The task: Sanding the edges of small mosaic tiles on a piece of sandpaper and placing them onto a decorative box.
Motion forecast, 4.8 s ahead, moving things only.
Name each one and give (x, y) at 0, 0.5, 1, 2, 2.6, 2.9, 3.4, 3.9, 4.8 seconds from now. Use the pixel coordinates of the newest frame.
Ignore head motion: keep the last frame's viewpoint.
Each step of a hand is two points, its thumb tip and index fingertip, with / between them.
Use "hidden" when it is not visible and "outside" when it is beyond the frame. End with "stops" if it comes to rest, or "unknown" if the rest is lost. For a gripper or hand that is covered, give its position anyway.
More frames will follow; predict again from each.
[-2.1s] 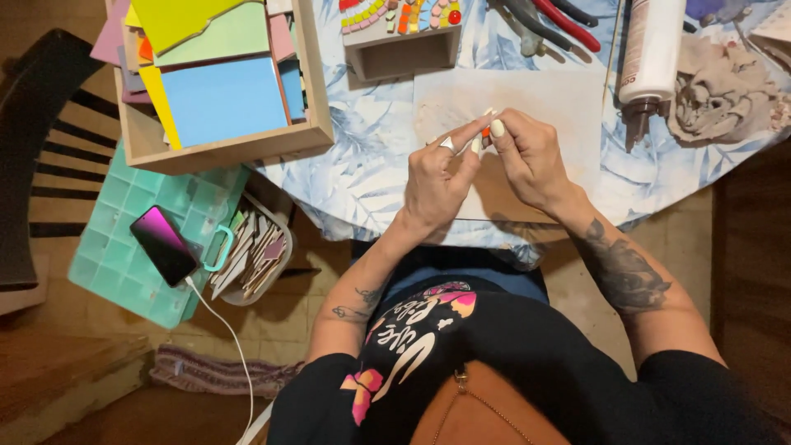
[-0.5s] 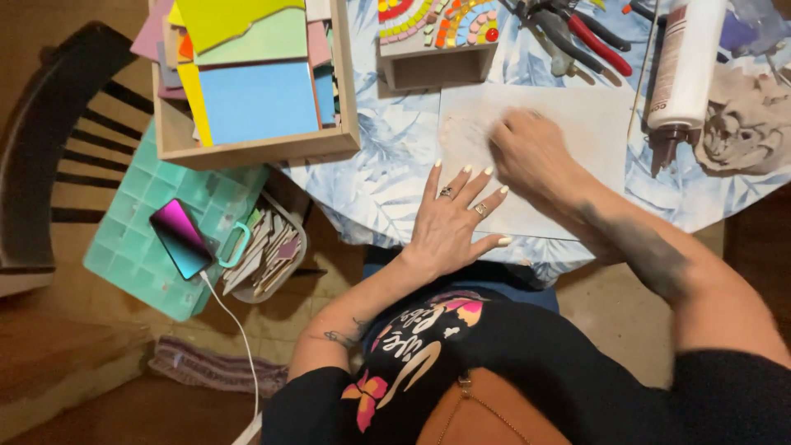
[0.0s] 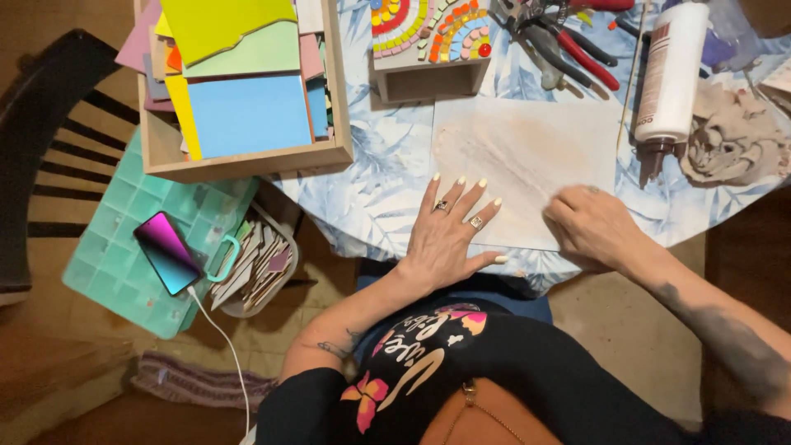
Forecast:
left hand: (507, 259)/(499, 202) (506, 264)/(499, 203) (500, 262)/(495, 201) (503, 269)/(498, 202) (505, 246)/(497, 199) (494, 180)/(510, 150) (498, 176)/(513, 158) (503, 181)/(510, 165) (498, 266)/(495, 209)
right hand: (550, 217)/(557, 218) (537, 211)/(541, 212) (480, 174)/(482, 170) (499, 180)/(507, 181) (555, 192)/(561, 190) (520, 163)/(513, 178) (522, 159)/(515, 178) (511, 158)/(513, 185) (509, 185)/(518, 185)

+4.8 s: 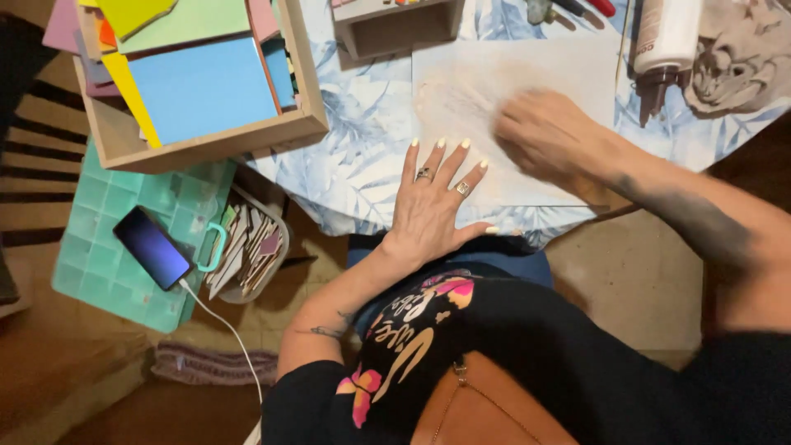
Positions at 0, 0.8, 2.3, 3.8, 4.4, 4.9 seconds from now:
left hand: (493, 227)/(484, 166) (490, 243)/(483, 169) (491, 213)/(479, 152) (488, 223)/(486, 181) (487, 231)/(483, 182) (486, 232)/(481, 181)
right hand: (496, 138)/(506, 136) (565, 183)/(570, 182) (551, 136)/(561, 136) (566, 168)/(577, 177) (539, 178)/(547, 175) (450, 125)/(460, 124)

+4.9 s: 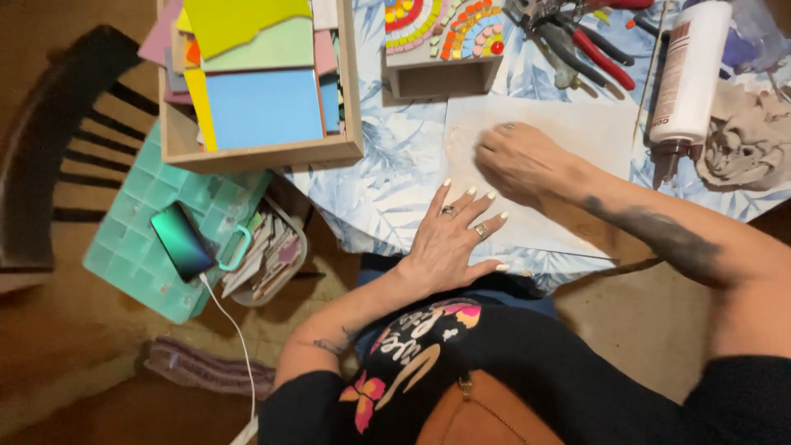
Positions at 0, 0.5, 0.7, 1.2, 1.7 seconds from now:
left hand: (501, 266)/(503, 219) (499, 199)/(506, 160) (489, 178)/(497, 153) (477, 178)/(486, 153) (494, 241)/(496, 210)
right hand: (480, 164)/(489, 164) (526, 167)/(527, 179) (504, 155)/(499, 174) (497, 156)/(492, 176) (538, 202)/(546, 204)

